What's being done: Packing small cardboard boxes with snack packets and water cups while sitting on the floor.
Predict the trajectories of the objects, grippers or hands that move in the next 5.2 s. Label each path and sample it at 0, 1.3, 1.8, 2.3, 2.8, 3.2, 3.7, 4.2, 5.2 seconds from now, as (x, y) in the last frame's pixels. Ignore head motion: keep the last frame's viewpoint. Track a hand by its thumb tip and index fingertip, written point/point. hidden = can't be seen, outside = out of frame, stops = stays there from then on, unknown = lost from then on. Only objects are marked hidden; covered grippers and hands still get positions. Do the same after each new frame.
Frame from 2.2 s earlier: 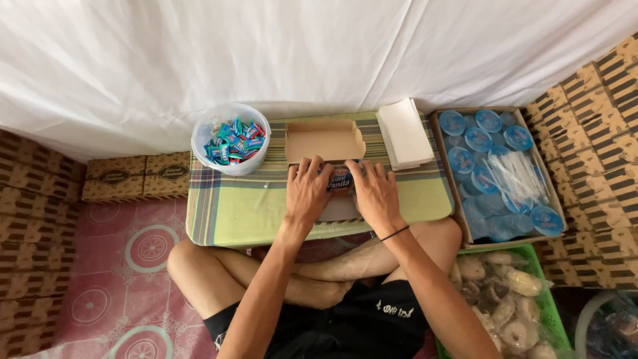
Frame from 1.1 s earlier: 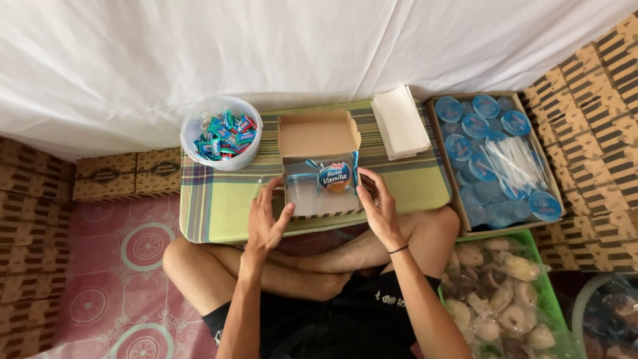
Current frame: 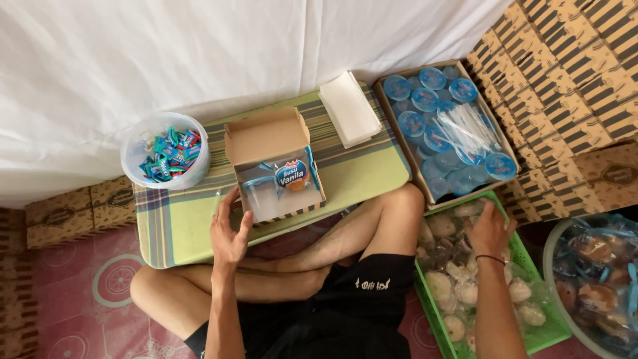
plastic-wrapped pink and cream cupcake: hidden (325, 233) (287, 242) (286, 245) (285, 246) (298, 240) (292, 245) (301, 250) (301, 243)
left hand: (253, 211)/(239, 186) (279, 243)/(277, 223) (267, 236)/(278, 230) (265, 232)/(269, 225) (273, 236)/(270, 227) (285, 238)/(282, 231) (284, 234)/(276, 233) (295, 239)/(288, 238) (283, 235)/(289, 238)
right hand: (467, 221)/(484, 202) (335, 238)/(336, 235) (323, 245)/(323, 207) (306, 237)/(305, 230) (302, 245)/(301, 237) (314, 229)/(308, 222) (310, 229)/(302, 222) (309, 237)/(307, 236) (314, 222)/(315, 207)

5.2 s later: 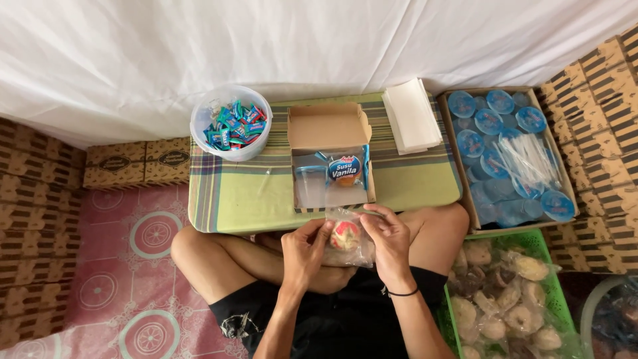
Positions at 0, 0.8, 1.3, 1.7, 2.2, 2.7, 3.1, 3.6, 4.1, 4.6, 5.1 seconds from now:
plastic-wrapped pink and cream cupcake: (345, 235) (342, 234) (342, 234) (340, 238) (339, 242) (338, 244) (336, 247) (357, 225) (352, 228) (346, 226) (347, 227)
left hand: (330, 224)/(335, 228) (323, 221)/(327, 226) (323, 222)/(327, 224) (333, 220)/(331, 224) (329, 216)/(333, 225) (330, 219)/(330, 226) (327, 217)/(329, 228) (336, 243)/(327, 212) (333, 233)/(329, 229) (326, 230)/(329, 218) (358, 252)/(334, 218)
right hand: (362, 218)/(365, 204) (357, 217)/(354, 214) (357, 219)/(354, 214) (351, 225)/(351, 216) (360, 223)/(356, 219) (351, 234)/(340, 227) (349, 243)/(339, 229) (377, 225)/(363, 213) (374, 229)/(355, 220) (361, 238)/(355, 218) (360, 235)/(366, 213)

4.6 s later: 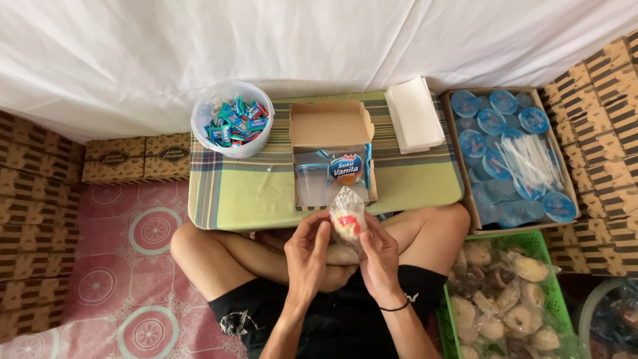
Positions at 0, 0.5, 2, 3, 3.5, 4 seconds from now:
plastic-wrapped pink and cream cupcake: (348, 223) (349, 224) (354, 236) (342, 223) (349, 193) (352, 176)
left hand: (328, 227)/(331, 215) (360, 249)/(336, 215) (351, 255)/(332, 238) (340, 237)/(329, 233) (346, 209)/(341, 205) (339, 196)/(347, 166)
right hand: (363, 235)/(357, 216) (362, 233)/(369, 210) (366, 257)/(361, 221) (354, 238)/(351, 221) (349, 215)/(363, 173) (359, 196)/(359, 163)

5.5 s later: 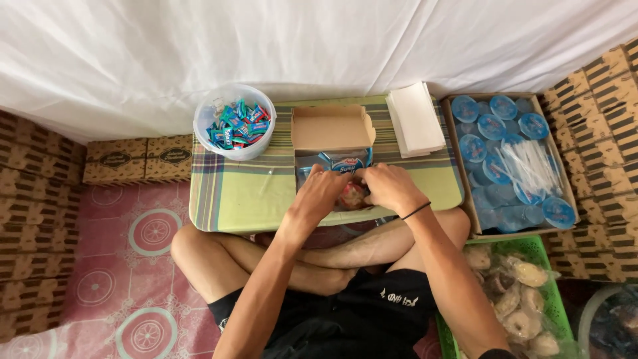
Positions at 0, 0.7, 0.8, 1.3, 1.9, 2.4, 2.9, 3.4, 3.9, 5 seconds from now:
small blue wrapped candy: hidden hidden hidden hidden (266, 146) (337, 212) (336, 215) (339, 213) (317, 181) (310, 163)
left hand: (333, 194)/(345, 185) (315, 176)/(321, 173) (285, 158)/(291, 151) (235, 130)/(236, 118) (271, 155)/(272, 137) (336, 215)/(339, 204) (338, 221)/(330, 214) (343, 221)/(334, 208) (311, 179)/(316, 175) (297, 153)/(292, 142)
right hand: (369, 199)/(366, 184) (386, 164)/(385, 157) (382, 168)/(382, 160) (376, 170)/(374, 164) (390, 172)/(388, 166) (343, 216)/(342, 208) (345, 217)/(345, 213) (344, 214)/(341, 206) (353, 205)/(348, 199) (381, 173)/(378, 162)

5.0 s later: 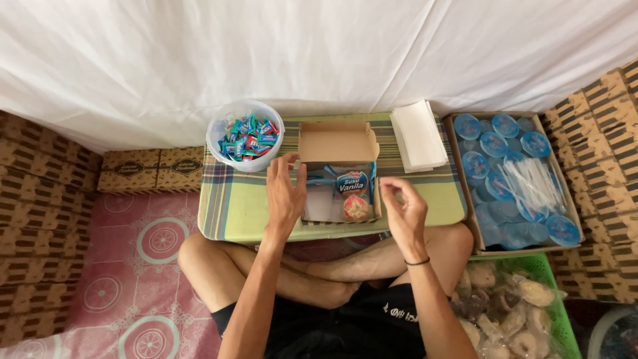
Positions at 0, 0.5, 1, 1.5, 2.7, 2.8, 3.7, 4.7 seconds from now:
brown printed cardboard snack box: (339, 176) (338, 172) (340, 186) (343, 193) stops
left hand: (303, 166)/(299, 155) (305, 160)/(299, 151) (302, 175)/(301, 158) (301, 216)/(302, 171) (307, 224)/(304, 202) (308, 225)/(304, 202) (345, 217)/(344, 213) (331, 219)/(330, 214)
right hand: (385, 187)/(382, 177) (383, 158)/(384, 142) (381, 173)/(382, 166) (375, 196)/(376, 170) (378, 226)/(378, 201) (376, 227)/(377, 201) (346, 220)/(344, 210) (360, 221)/(361, 212)

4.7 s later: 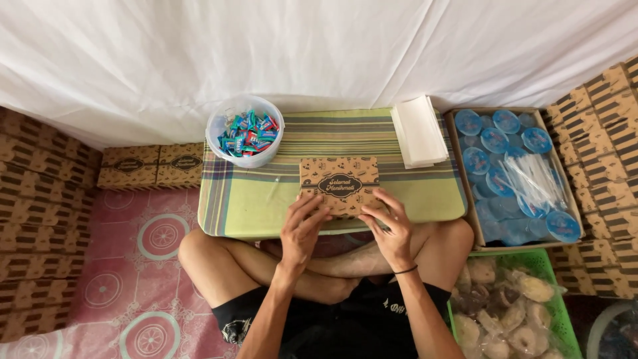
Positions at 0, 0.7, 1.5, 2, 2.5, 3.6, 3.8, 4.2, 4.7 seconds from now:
left hand: (331, 213)/(330, 209) (304, 216)/(299, 209) (309, 221)/(294, 205) (302, 184)/(298, 171) (303, 182)/(298, 167) (335, 154)/(330, 157) stops
right hand: (360, 215)/(361, 206) (374, 216)/(383, 212) (387, 212)/(386, 200) (375, 180)/(377, 168) (376, 179)/(379, 166) (347, 152)/(347, 154) stops

